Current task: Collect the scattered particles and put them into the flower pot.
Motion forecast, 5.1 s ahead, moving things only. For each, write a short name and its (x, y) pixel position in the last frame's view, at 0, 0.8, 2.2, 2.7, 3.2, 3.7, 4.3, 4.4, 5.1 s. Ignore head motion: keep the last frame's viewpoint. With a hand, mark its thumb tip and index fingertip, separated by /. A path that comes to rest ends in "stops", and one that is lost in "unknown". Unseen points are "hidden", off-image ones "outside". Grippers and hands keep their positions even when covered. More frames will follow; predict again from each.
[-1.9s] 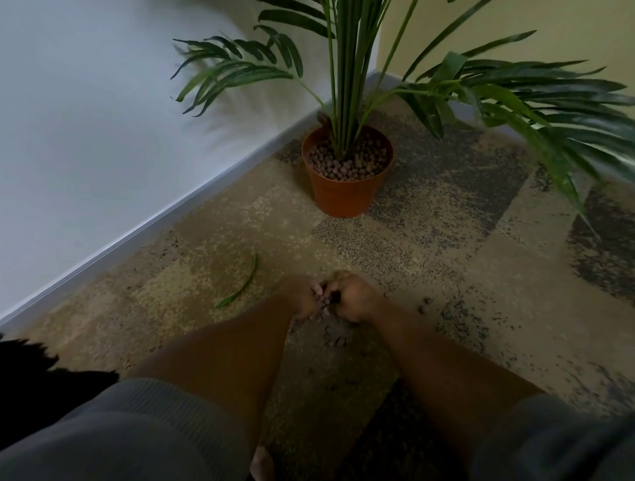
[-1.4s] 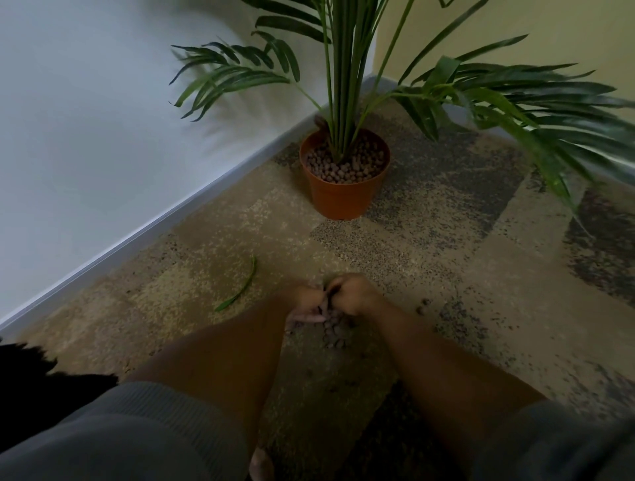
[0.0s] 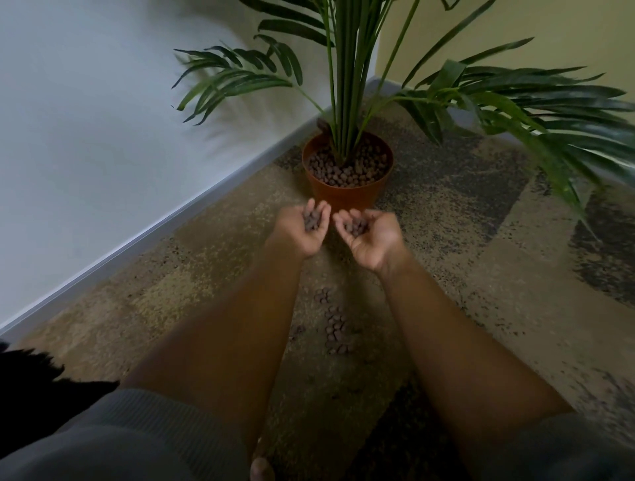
handful of brown clay pebbles: (335, 224) (342, 171) hidden hidden hidden hidden hidden hidden hidden
handful of brown clay pebbles: (335, 325) (335, 325) (320, 319) (316, 318) (321, 313) (333, 310) (325, 283) (325, 277) (345, 171)
left hand: (305, 210)/(321, 200) (301, 156)/(309, 161) (311, 350)/(314, 298) (311, 339)/(310, 306) (319, 330)/(312, 300) (317, 304)/(323, 305) (304, 269)/(316, 267) (307, 261)/(316, 259) (314, 153)/(327, 151)
right hand: (361, 216)/(346, 211) (386, 157)/(375, 155) (320, 350)/(315, 304) (321, 341)/(317, 311) (322, 322)/(317, 315) (334, 301)/(332, 298) (329, 268)/(327, 268) (326, 265)/(319, 263) (388, 154)/(372, 147)

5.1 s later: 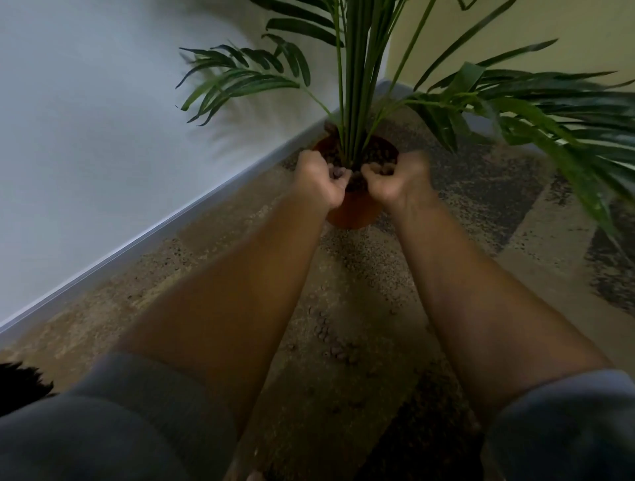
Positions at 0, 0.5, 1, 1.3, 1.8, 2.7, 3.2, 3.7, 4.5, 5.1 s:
handful of brown clay pebbles: (337, 347) (337, 347) (337, 347) (337, 347) (316, 353) (315, 352) (314, 345) (315, 350) (325, 344) (328, 316)
left hand: (320, 157)/(334, 154) (310, 166)/(326, 160) (307, 281)/(314, 279) (307, 333)/(306, 326) (317, 415)/(301, 321) (324, 369)/(314, 327) (313, 344)/(311, 337) (319, 345)/(310, 339) (318, 333)/(324, 327) (311, 289)/(321, 299)
right hand: (397, 159)/(381, 151) (380, 171)/(369, 163) (329, 288)/(325, 287) (315, 312)/(312, 299) (329, 363)/(323, 325) (325, 360)/(319, 338) (320, 348)/(317, 329) (321, 348)/(317, 337) (334, 329)/(327, 321) (336, 289)/(335, 293)

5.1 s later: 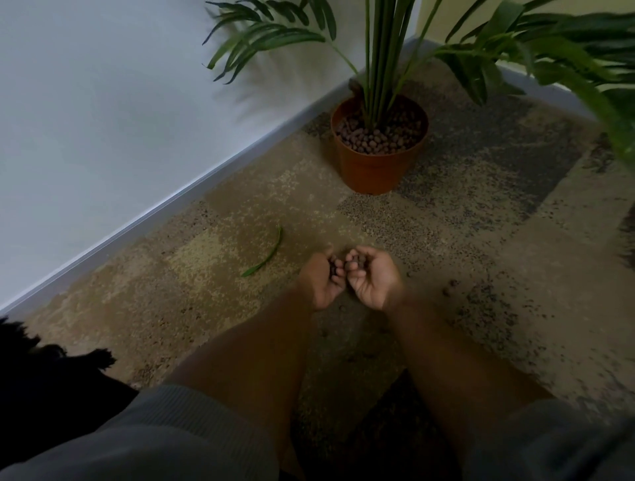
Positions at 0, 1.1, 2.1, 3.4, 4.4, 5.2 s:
handful of brown clay pebbles: (347, 265) (382, 134) hidden hidden hidden hidden
handful of brown clay pebbles: hidden hidden hidden (332, 308) (370, 215) (389, 139)
left hand: (331, 249)/(340, 258) (355, 114)/(365, 115) (328, 221)/(332, 223) (326, 337)/(328, 328) (352, 198)/(363, 195) (361, 117)/(373, 119)
right hand: (355, 250)/(354, 253) (418, 113)/(402, 115) (347, 270)/(344, 267) (347, 307)/(336, 306) (392, 206)/(383, 201) (417, 131)/(401, 123)

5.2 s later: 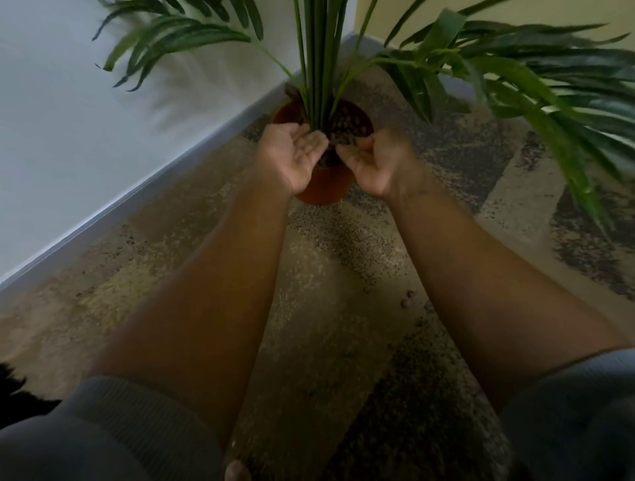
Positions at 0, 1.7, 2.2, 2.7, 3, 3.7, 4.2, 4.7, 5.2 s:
handful of brown clay pebbles: hidden (319, 373) (355, 314) (369, 282) (367, 284) (413, 293) (403, 295) (405, 296) (389, 268)
left hand: (301, 129)/(315, 130) (317, 383)/(315, 382) (337, 316)/(342, 306) (302, 272)/(303, 279) (304, 266)/(296, 268) (321, 265)/(333, 254) (415, 351)/(393, 330) (407, 358)/(391, 342) (343, 287)/(357, 293)
right hand: (362, 143)/(345, 134) (342, 388)/(326, 384) (365, 317)/(355, 312) (372, 285)/(369, 282) (371, 290)/(364, 291) (418, 276)/(420, 276) (403, 295)/(405, 293) (407, 293)/(408, 292) (393, 269)/(393, 264)

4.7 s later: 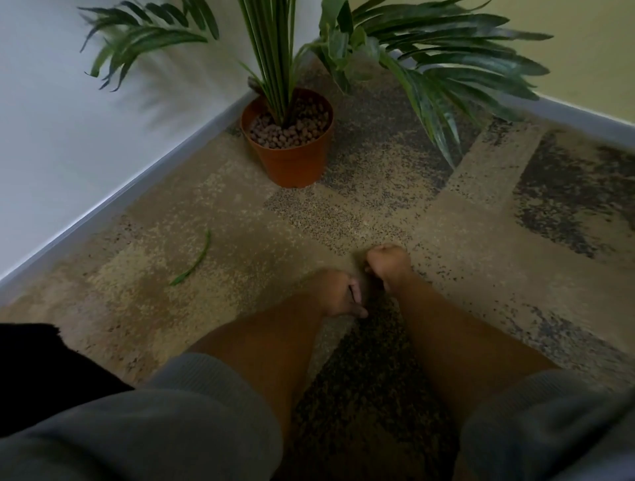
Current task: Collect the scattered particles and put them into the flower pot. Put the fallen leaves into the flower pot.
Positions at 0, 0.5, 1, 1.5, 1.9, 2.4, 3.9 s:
handful of brown clay pebbles: (372, 264) (352, 237) (325, 240) (290, 241) (284, 232) (292, 208) (294, 131)
narrow green leaf: (197, 262) (197, 262) (197, 262) (197, 262) (197, 245) (196, 238) (251, 124)
left hand: (368, 315)/(356, 303) (310, 255)/(323, 260) (274, 247)/(283, 246) (209, 249)/(191, 251) (209, 256)/(201, 263) (216, 239)/(215, 246) (251, 124)/(256, 125)
right hand: (369, 259)/(369, 257) (352, 235)/(349, 229) (319, 233)/(311, 229) (286, 232)/(278, 231) (272, 223)/(266, 222) (283, 199)/(276, 193) (316, 97)/(311, 103)

